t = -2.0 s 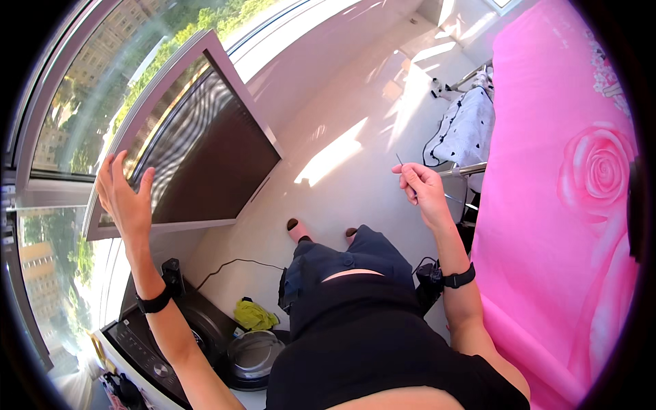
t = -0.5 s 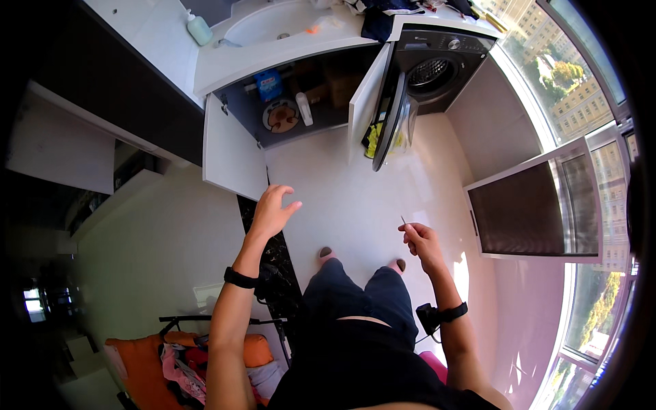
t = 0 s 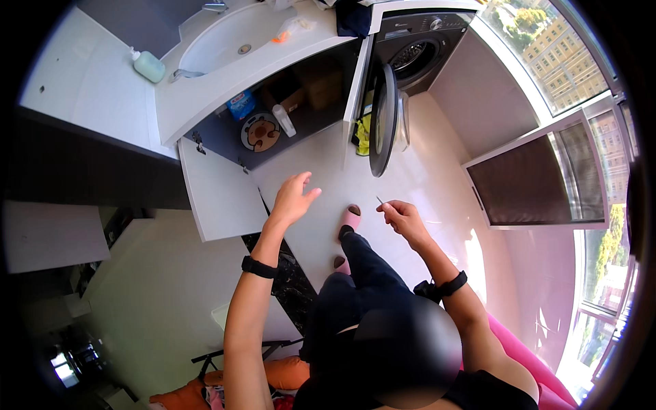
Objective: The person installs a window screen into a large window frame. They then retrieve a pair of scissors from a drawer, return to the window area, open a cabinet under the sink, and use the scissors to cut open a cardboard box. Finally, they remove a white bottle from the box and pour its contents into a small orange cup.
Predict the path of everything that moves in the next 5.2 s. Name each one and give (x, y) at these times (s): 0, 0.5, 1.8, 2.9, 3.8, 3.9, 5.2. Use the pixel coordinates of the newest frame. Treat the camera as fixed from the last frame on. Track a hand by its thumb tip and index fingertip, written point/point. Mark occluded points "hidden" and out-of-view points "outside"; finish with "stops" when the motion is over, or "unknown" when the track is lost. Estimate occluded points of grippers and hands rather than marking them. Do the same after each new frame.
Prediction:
small black scissors: (381, 203) (405, 151) (449, 127) (460, 102) (344, 96) (341, 88) hidden
white cabinet door: (356, 97) (358, 90) (392, 97) (393, 90) (402, 98) stops
round washing machine door: (386, 121) (386, 121) (386, 121) (419, 103) (435, 93) (435, 93) hidden
left hand: (317, 193)/(308, 175) (355, 147)/(347, 120) (414, 108)/(412, 104) (425, 95)/(418, 89) (309, 95)/(305, 95) (307, 93)/(304, 93) (301, 67)/(296, 54)
right hand: (384, 207)/(380, 215) (392, 154)/(397, 153) (431, 125)/(440, 121) (451, 103)/(454, 106) (345, 102)/(346, 99) (341, 94)/(343, 92) (330, 78)/(338, 78)

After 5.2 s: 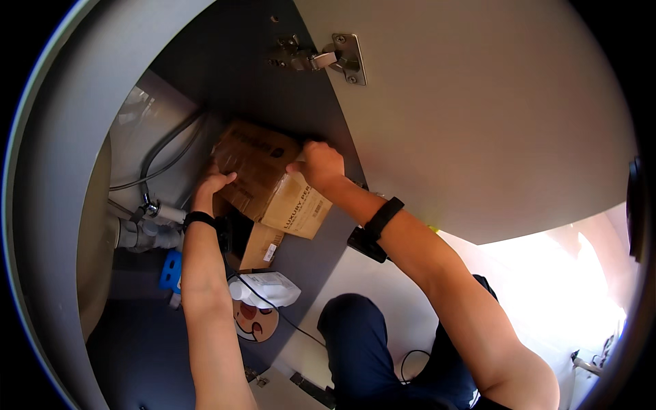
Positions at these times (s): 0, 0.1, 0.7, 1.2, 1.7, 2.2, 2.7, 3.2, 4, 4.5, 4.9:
small black scissors: hidden hidden (307, 179) (300, 171) (298, 170) (293, 177) (293, 180) (290, 178) stops
left hand: (236, 174)/(219, 155) (245, 174)/(227, 157) (269, 198)/(261, 196) (268, 198)/(268, 193) (270, 198)/(266, 195) (268, 198)/(261, 199) (269, 200)/(257, 201) (272, 192)/(267, 192) (272, 193)/(268, 193) (279, 188)/(270, 190) (275, 188)/(272, 187)
right hand: (292, 170)/(308, 158) (292, 169)/(308, 156) (305, 187)/(316, 185) (300, 179)/(312, 175) (300, 175)/(305, 172) (294, 184)/(299, 179) (297, 183)/(307, 187) (293, 173)/(302, 189) (288, 172)/(295, 181) stops

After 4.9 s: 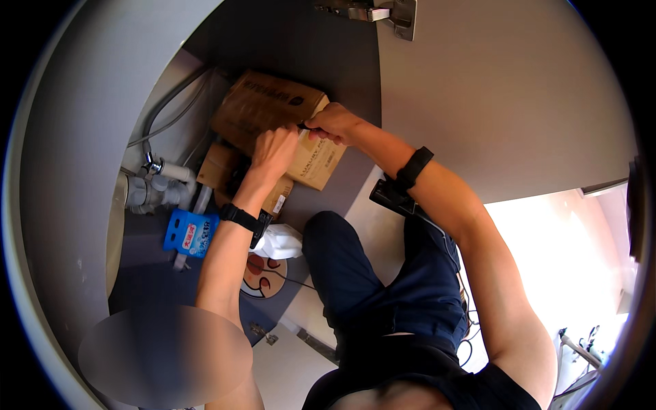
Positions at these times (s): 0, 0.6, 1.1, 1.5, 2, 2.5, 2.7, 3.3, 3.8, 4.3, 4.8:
small black scissors: (305, 126) (303, 118) (302, 114) (307, 104) (298, 104) hidden hidden hidden hidden hidden hidden
left hand: (291, 136)/(287, 136) (290, 134)/(283, 138) (298, 135)/(282, 139) (288, 132)/(280, 135) (271, 132)/(266, 140) (277, 140)/(269, 149) (276, 139)/(269, 151) stops
right hand: (306, 122)/(312, 130) (301, 130)/(309, 135) (302, 129)/(302, 133) (302, 111)/(308, 109) (297, 114)/(308, 108) (275, 96)/(285, 112) (270, 98)/(279, 113) (264, 96)/(264, 101) (278, 96)/(277, 101) (265, 96)/(268, 100) (274, 95)/(272, 96)

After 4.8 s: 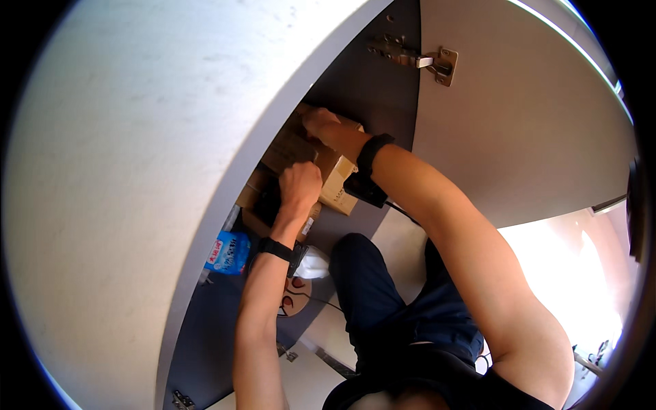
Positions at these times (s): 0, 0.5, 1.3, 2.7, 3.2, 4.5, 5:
small black scissors: hidden hidden hidden (350, 167) (314, 155) (358, 161) (358, 166)
brown printed cardboard box: (313, 157) (314, 157) (309, 169) (314, 175) (310, 175) (315, 168) (314, 160)
left hand: (317, 166)/(310, 176) (308, 170)/(302, 181) (287, 191)/(294, 209) (291, 193)/(297, 210) (292, 191)/(298, 207) (284, 191)/(281, 183) (306, 174)/(308, 165)
right hand: (308, 120)/(306, 121) (303, 128)/(304, 132) (327, 138)/(322, 129) (366, 169)/(360, 164) (333, 163)/(333, 154) (351, 175)/(359, 169) (353, 180)/(360, 174)

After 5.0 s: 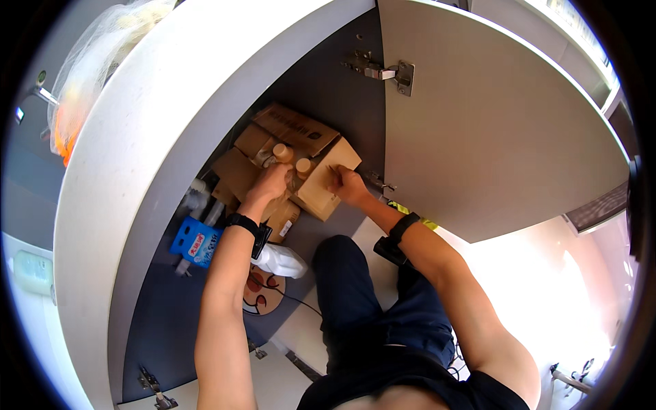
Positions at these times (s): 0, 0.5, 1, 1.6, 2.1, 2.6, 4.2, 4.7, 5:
small black scissors: (336, 173) (346, 170) (345, 177) (352, 173) (359, 197) (371, 244) outside hidden hidden
brown printed cardboard box: (295, 164) (297, 161) (297, 158) (311, 165) (301, 173) (301, 173) hidden hidden hidden
white bottle with orange cap: (301, 170) (301, 168) (301, 161) (301, 149) (285, 152) (318, 310) outside hidden hidden
left hand: (287, 177)/(290, 169) (299, 173)/(301, 163) (303, 172)/(301, 163) (285, 144)/(270, 143) (265, 178)/(243, 169) (268, 319)/(238, 296) (146, 408)/(123, 397) unknown
right hand: (330, 186)/(337, 181) (339, 178)/(345, 178) (339, 184)/(344, 183) (346, 182)/(349, 180) (317, 141)/(308, 117) (356, 257)/(353, 241) outside unknown

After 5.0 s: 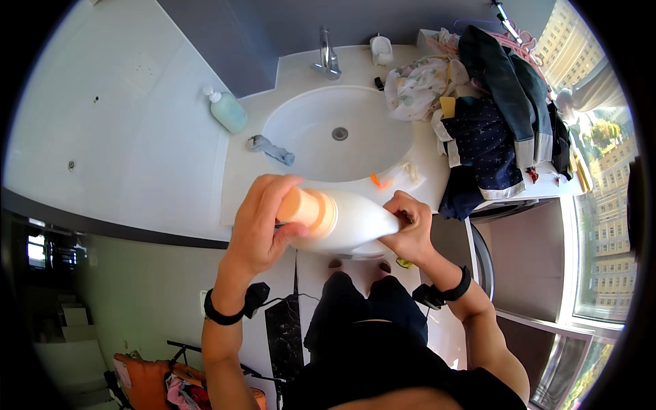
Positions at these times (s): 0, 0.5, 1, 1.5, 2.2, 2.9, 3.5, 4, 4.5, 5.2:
small black scissors: (400, 218) (333, 173) (331, 177) (327, 177) (317, 160) (426, 169) hidden hidden hidden hidden
white bottle with orange cap: (343, 220) (293, 179) (300, 183) (297, 186) (290, 178) (295, 182) (284, 175) (290, 167) (289, 172) (306, 180)
left hand: (312, 227)/(296, 181) (268, 162)/(254, 154) (279, 161)/(273, 159) (278, 176)/(271, 170) (277, 147)/(260, 151) (288, 201)/(259, 164) (307, 176)/(269, 157) (305, 176)/(278, 146) (299, 190)/(278, 149) (289, 185)/(285, 163)
right hand: (373, 227)/(384, 220) (318, 177)/(323, 171) (323, 186)/(325, 176) (317, 175)/(323, 177) (314, 165)/(318, 161) (417, 174)/(431, 165) (255, 157)/(278, 140) (271, 141)/(284, 139) (280, 161)/(287, 140) (318, 198)/(307, 176)

